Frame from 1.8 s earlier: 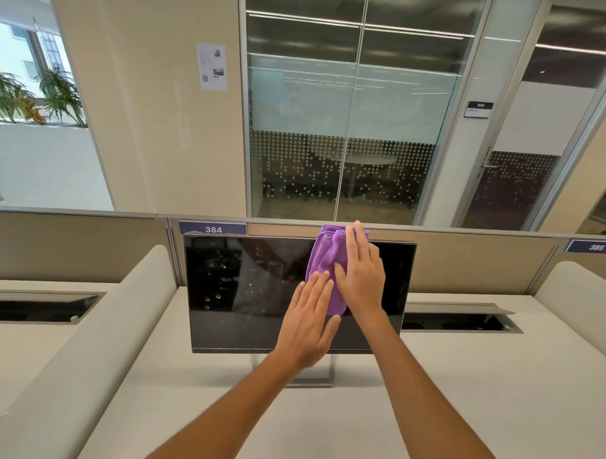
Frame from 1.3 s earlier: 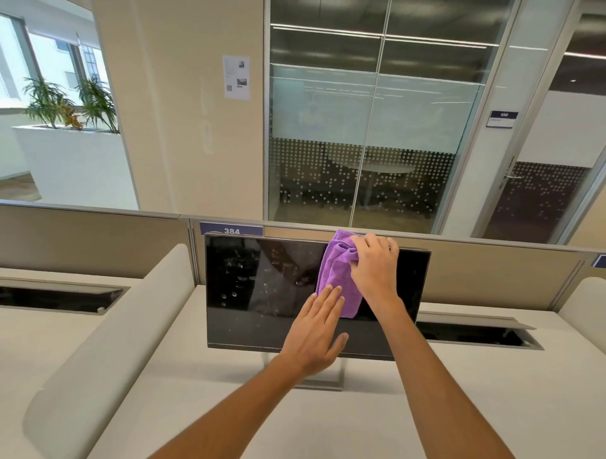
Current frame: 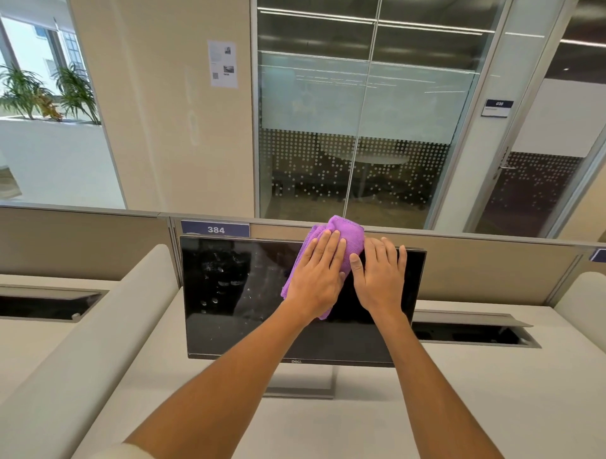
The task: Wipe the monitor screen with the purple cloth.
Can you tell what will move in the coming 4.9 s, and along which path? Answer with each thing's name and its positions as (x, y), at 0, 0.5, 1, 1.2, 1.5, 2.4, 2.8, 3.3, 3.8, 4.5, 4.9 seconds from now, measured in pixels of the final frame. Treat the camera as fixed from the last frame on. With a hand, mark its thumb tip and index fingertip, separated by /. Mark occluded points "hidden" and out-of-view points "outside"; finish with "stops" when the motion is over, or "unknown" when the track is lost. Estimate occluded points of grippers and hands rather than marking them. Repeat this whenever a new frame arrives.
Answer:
purple cloth: (324, 263) (249, 262) (276, 263) (280, 265) (235, 265) (205, 263) (193, 260) (197, 323) (198, 336) (200, 354) (198, 324)
left hand: (339, 269)/(336, 239) (268, 254)/(260, 235) (303, 255)/(299, 236) (301, 255)/(295, 237) (257, 251)/(251, 236) (217, 249)/(220, 232) (197, 243)/(191, 226) (184, 307)/(187, 298) (184, 316)/(188, 307) (184, 338)/(188, 331) (177, 309)/(188, 301)
right hand: (357, 252)/(367, 243) (356, 254)/(366, 243) (321, 251)/(329, 233) (314, 248)/(321, 240) (311, 251)/(321, 242) stops

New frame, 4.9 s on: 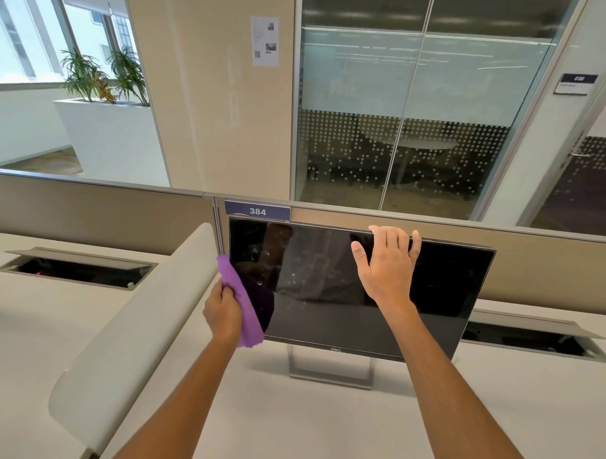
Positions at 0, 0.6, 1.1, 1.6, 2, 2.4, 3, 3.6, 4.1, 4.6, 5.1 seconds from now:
purple cloth: (242, 304) (266, 262) (255, 252) (251, 248) (247, 300) (252, 245) (326, 259) (334, 272) (329, 273) (339, 263) (264, 267)
left hand: (224, 288)/(233, 281) (286, 272)/(274, 242) (292, 255)/(264, 228) (279, 243)/(246, 220) (274, 301)/(245, 279) (284, 242)/(251, 216) (363, 276)/(351, 240) (259, 212)/(261, 197) (254, 212)/(259, 210) (251, 211)/(258, 209) (252, 216)/(260, 214)
right hand: (360, 241)/(374, 234) (359, 240)/(373, 233) (358, 239)/(373, 233) (360, 240)/(372, 232) (358, 240)/(372, 233) (355, 240)/(371, 233) (359, 240)/(366, 233) (361, 240)/(369, 234) (350, 244)/(352, 241) (324, 267)/(332, 241) (239, 283)/(244, 260)

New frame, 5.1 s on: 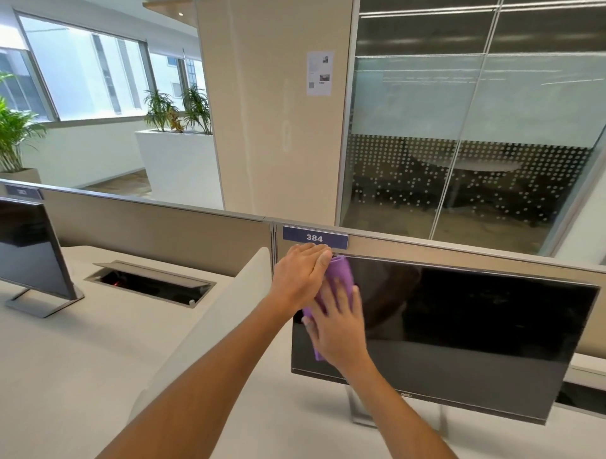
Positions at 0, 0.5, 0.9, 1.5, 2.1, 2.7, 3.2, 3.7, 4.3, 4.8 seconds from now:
purple cloth: (329, 301) (427, 310) (459, 315) (365, 312) (508, 315) (445, 306) (522, 369) (403, 381) (330, 356) (328, 368)
left hand: (325, 249)/(329, 246) (326, 253)/(331, 246) (371, 259)/(372, 251) (398, 255)/(380, 281) (393, 262)/(395, 259) (394, 267)/(396, 265) (391, 264)/(393, 260) (392, 267)/(392, 260) stops
right hand: (304, 316)/(309, 291) (403, 310)/(424, 285) (435, 305)/(477, 292) (343, 313)/(354, 290) (503, 297)/(543, 303) (414, 296)/(452, 278) (534, 357)/(563, 380) (407, 351)/(440, 369) (322, 384)/(301, 355) (326, 394)/(305, 366)

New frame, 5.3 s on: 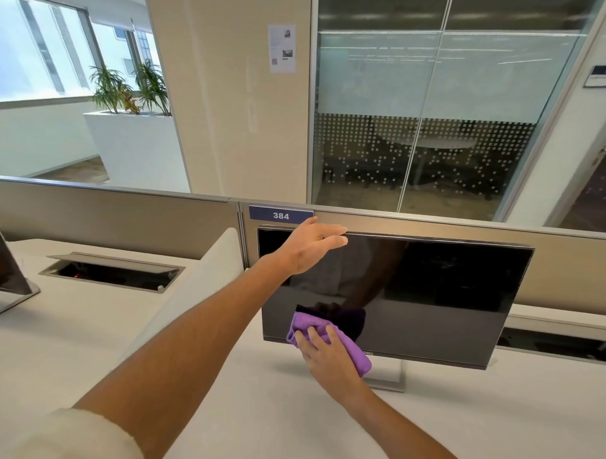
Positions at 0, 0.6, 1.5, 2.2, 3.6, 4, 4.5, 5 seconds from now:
purple cloth: (329, 343) (391, 355) (459, 379) (481, 389) (488, 425) (455, 422) (432, 418) (398, 410)
left hand: (342, 235)/(346, 230) (343, 236)/(346, 231) (343, 236)/(346, 230) (343, 235)/(347, 229) (350, 241)/(348, 228) (358, 261)/(357, 232) (385, 375)/(368, 349) (375, 366)/(365, 350)
right hand: (324, 364)/(306, 340) (385, 400)/(369, 362) (442, 437)/(436, 388) (457, 445)/(457, 393) (478, 389)/(473, 403) (453, 394)/(451, 399) (426, 406)/(412, 381) (406, 398)/(390, 381)

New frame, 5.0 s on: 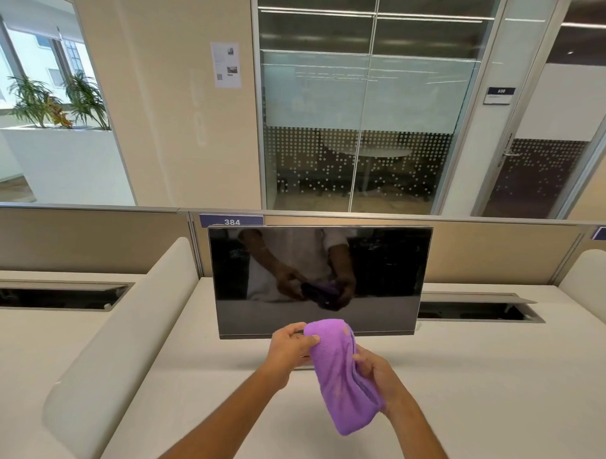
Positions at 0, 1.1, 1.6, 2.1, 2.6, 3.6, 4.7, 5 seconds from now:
purple cloth: (341, 375) (331, 274) (325, 234) (313, 245) (270, 246) (335, 244) (305, 244) (376, 243)
left hand: (320, 341)/(312, 331) (309, 257)/(309, 242) (228, 236)/(214, 214) (213, 246)/(212, 220) (210, 244)/(211, 221) (207, 240)/(212, 221) (211, 244)/(212, 221) (212, 244)/(213, 220)
right hand: (345, 361)/(333, 352) (342, 265)/(353, 243) (309, 236)/(306, 205) (305, 227)/(294, 216) (243, 236)/(241, 220) (320, 232)/(322, 217) (289, 241)/(291, 219) (362, 236)/(367, 220)

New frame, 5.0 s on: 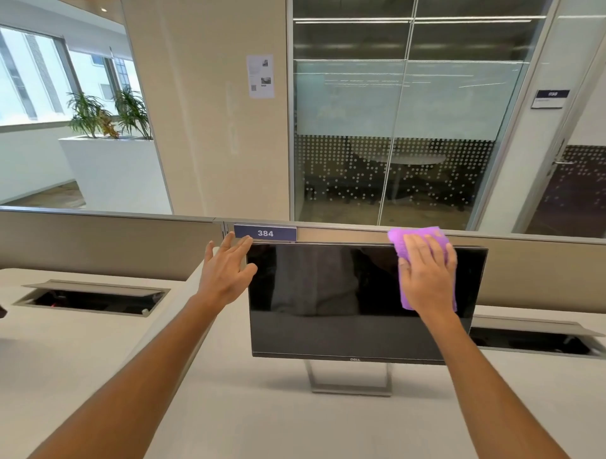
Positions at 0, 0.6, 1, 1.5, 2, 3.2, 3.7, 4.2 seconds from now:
purple cloth: (423, 265) (452, 268) (404, 268) (469, 268) (464, 280) (466, 269) (439, 308) (412, 347)
left hand: (251, 261)/(251, 235) (316, 258)/(318, 230) (360, 263)/(368, 237) (354, 266)/(367, 236) (353, 269)/(367, 238) (354, 268)/(368, 239) (358, 267)/(369, 240) (361, 268)/(369, 241)
right hand: (407, 257)/(413, 240) (431, 258)/(438, 241) (381, 270)/(388, 246) (461, 269)/(487, 260) (465, 263)/(489, 265) (480, 255)/(503, 253) unknown

